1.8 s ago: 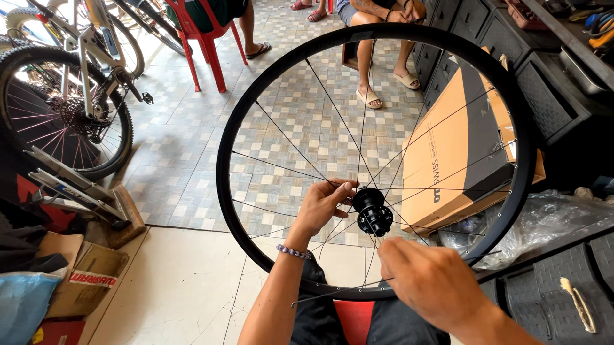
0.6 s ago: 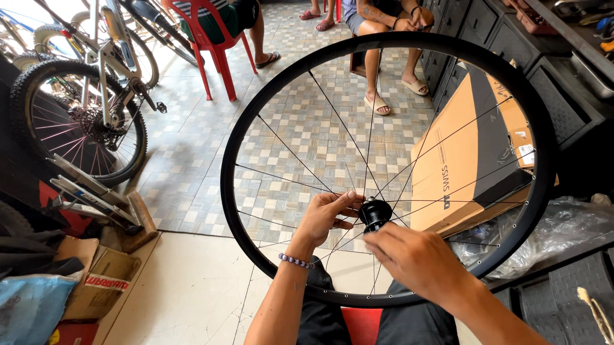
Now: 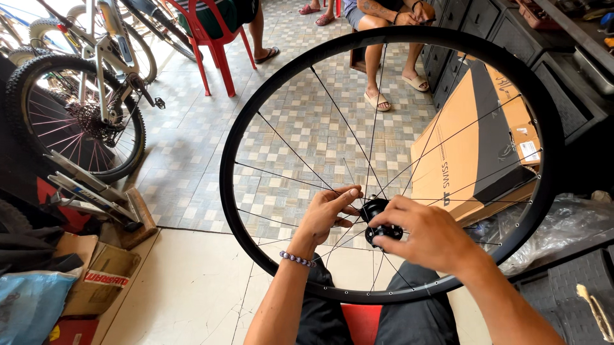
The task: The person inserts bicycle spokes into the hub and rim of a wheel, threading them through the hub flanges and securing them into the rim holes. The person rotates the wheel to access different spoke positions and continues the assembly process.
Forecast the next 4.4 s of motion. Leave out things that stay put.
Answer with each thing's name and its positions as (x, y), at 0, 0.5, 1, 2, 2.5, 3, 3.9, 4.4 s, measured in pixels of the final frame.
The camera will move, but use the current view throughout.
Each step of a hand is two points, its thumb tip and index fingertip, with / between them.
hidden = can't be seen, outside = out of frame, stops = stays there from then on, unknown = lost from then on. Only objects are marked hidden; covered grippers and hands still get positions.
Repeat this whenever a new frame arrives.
thin black spoke: (345, 242) (346, 242) (338, 221) (336, 243) (336, 137) (335, 66) (446, 220) (413, 199)
left hand: (355, 191)/(360, 189) (354, 190)/(364, 195) (302, 175)/(319, 167) (296, 153)/(294, 138) (305, 162)/(302, 137) (308, 177)/(277, 153) (388, 195)/(396, 194) (374, 196)/(388, 188)
right hand: (376, 243)/(374, 226) (371, 235)/(377, 227) (366, 245)/(371, 210) (361, 249)/(377, 226) (290, 124)/(298, 105) (353, 88)/(359, 91) (496, 232)/(489, 224) (434, 205)/(429, 199)

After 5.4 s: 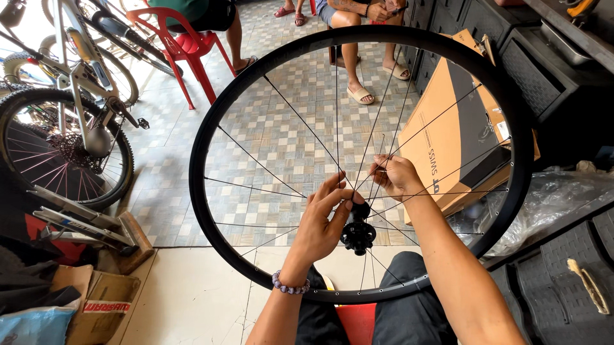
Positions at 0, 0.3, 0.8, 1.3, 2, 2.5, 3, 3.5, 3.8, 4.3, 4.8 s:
black bicycle wheel: (361, 164) (359, 166) (359, 166) (359, 165) (358, 171) (353, 173) (353, 175) (356, 170) stops
thin black spoke: (372, 172) (369, 172) (365, 174) (364, 176) (374, 219) (377, 267) (389, 278) (396, 156) (383, 155) (360, 159) (355, 140)
left hand: (349, 202)/(359, 199) (348, 202)/(358, 198) (356, 208)/(359, 198) (353, 205)/(364, 202) (345, 200)/(358, 201) (347, 199)/(355, 192) (348, 202)/(352, 195) (355, 205)/(355, 199) (370, 216)/(355, 205) (370, 205)/(354, 210) (362, 200)/(362, 208)
right hand: (378, 155)/(376, 159) (363, 165)/(361, 167) (364, 165)/(363, 166) (364, 167)/(363, 169) (382, 232)/(384, 216) (375, 302)/(374, 296) (406, 338)/(413, 339) (413, 123)/(413, 107) (380, 127)/(375, 127) (364, 164)/(358, 154) (371, 212)/(369, 218)

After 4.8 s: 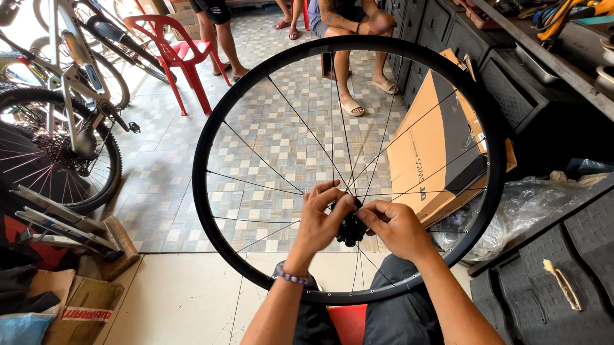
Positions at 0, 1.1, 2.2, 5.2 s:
thin black spoke: (345, 144) (331, 132) (328, 155) hidden
left hand: (351, 200)/(351, 207) (350, 212)/(349, 209) (295, 90)/(313, 76) unknown
right hand: (360, 211)/(358, 217) (359, 219)/(363, 223) (358, 175)/(352, 176) outside

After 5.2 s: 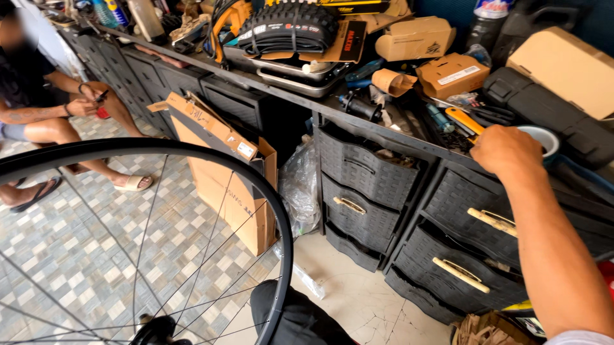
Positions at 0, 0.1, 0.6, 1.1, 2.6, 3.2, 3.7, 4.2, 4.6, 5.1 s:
black bicycle wheel: hidden hidden hidden (234, 244) outside outside outside (94, 324) (106, 318) (103, 321)
thin black spoke: hidden hidden hidden (193, 233) outside outside outside (51, 340) stops
right hand: (473, 152)/(482, 148) (470, 153)/(480, 146) (478, 126)/(477, 114) (330, 151)/(322, 130) outside outside outside (258, 340)/(262, 328) (240, 331)/(242, 321) (127, 216)/(123, 207)

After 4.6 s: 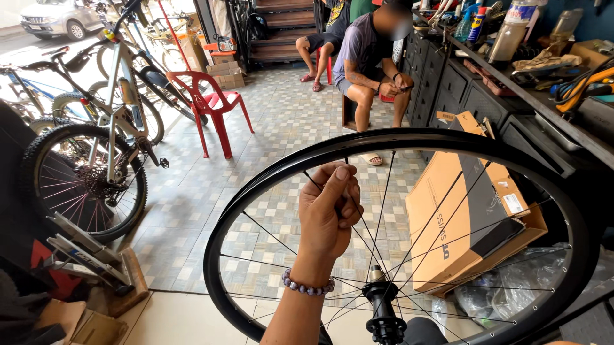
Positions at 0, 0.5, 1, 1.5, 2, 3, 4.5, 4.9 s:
thin black spoke: (368, 235) (364, 234) (363, 234) (360, 234) (361, 234) (360, 237) (359, 213) (359, 217)
thin black spoke: (446, 218) (446, 218) (446, 218) (446, 218) (446, 218) (446, 218) (388, 232) (388, 239)
small spoke nipple: hidden hidden (470, 105) (452, 131) (454, 143) hidden hidden hidden
left hand: (341, 170)/(350, 170) (335, 169)/(342, 170) (333, 173)/(342, 174) (329, 176)/(337, 179) (328, 177)/(336, 179) (328, 177)/(336, 180) (330, 160)/(334, 157) (331, 163)/(335, 159)
right hand: outside/(438, 343) (492, 203)/(485, 193) (482, 110)/(472, 97) (465, 136)/(465, 122) (468, 145)/(459, 134) (470, 157)/(445, 146) (357, 240)/(361, 205) (357, 247)/(359, 212)

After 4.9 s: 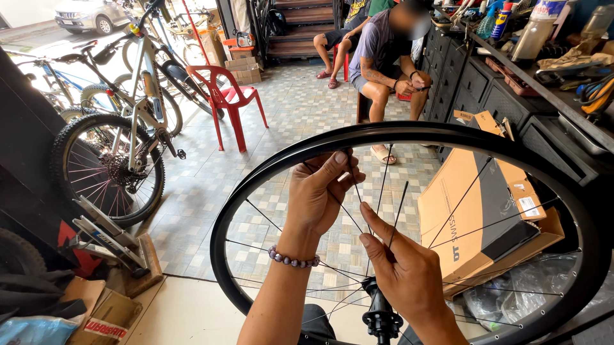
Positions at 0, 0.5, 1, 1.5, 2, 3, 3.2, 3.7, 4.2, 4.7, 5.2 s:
thin black spoke: (392, 233) (403, 228) (406, 223) (405, 225) (405, 223) (404, 222) (405, 221) (404, 222) (403, 220) (404, 219) (406, 215)
left hand: (340, 157)/(344, 153) (338, 156)/(344, 155) (342, 157)/(347, 158) (343, 157)/(349, 156) (342, 158)/(351, 158) (348, 155)/(357, 154) (346, 158)/(359, 155) (345, 157)/(357, 155) (345, 155)/(354, 149) (346, 157)/(357, 154) (334, 168)/(332, 151)
right hand: (362, 240)/(365, 206) (366, 240)/(372, 213) (367, 233)/(374, 213) (368, 235)/(375, 214) (367, 233)/(374, 212) (368, 231)/(375, 212) (368, 231)/(375, 212) (368, 231)/(375, 210) (369, 231)/(376, 210) (368, 230)/(375, 211) (371, 228)/(383, 214)

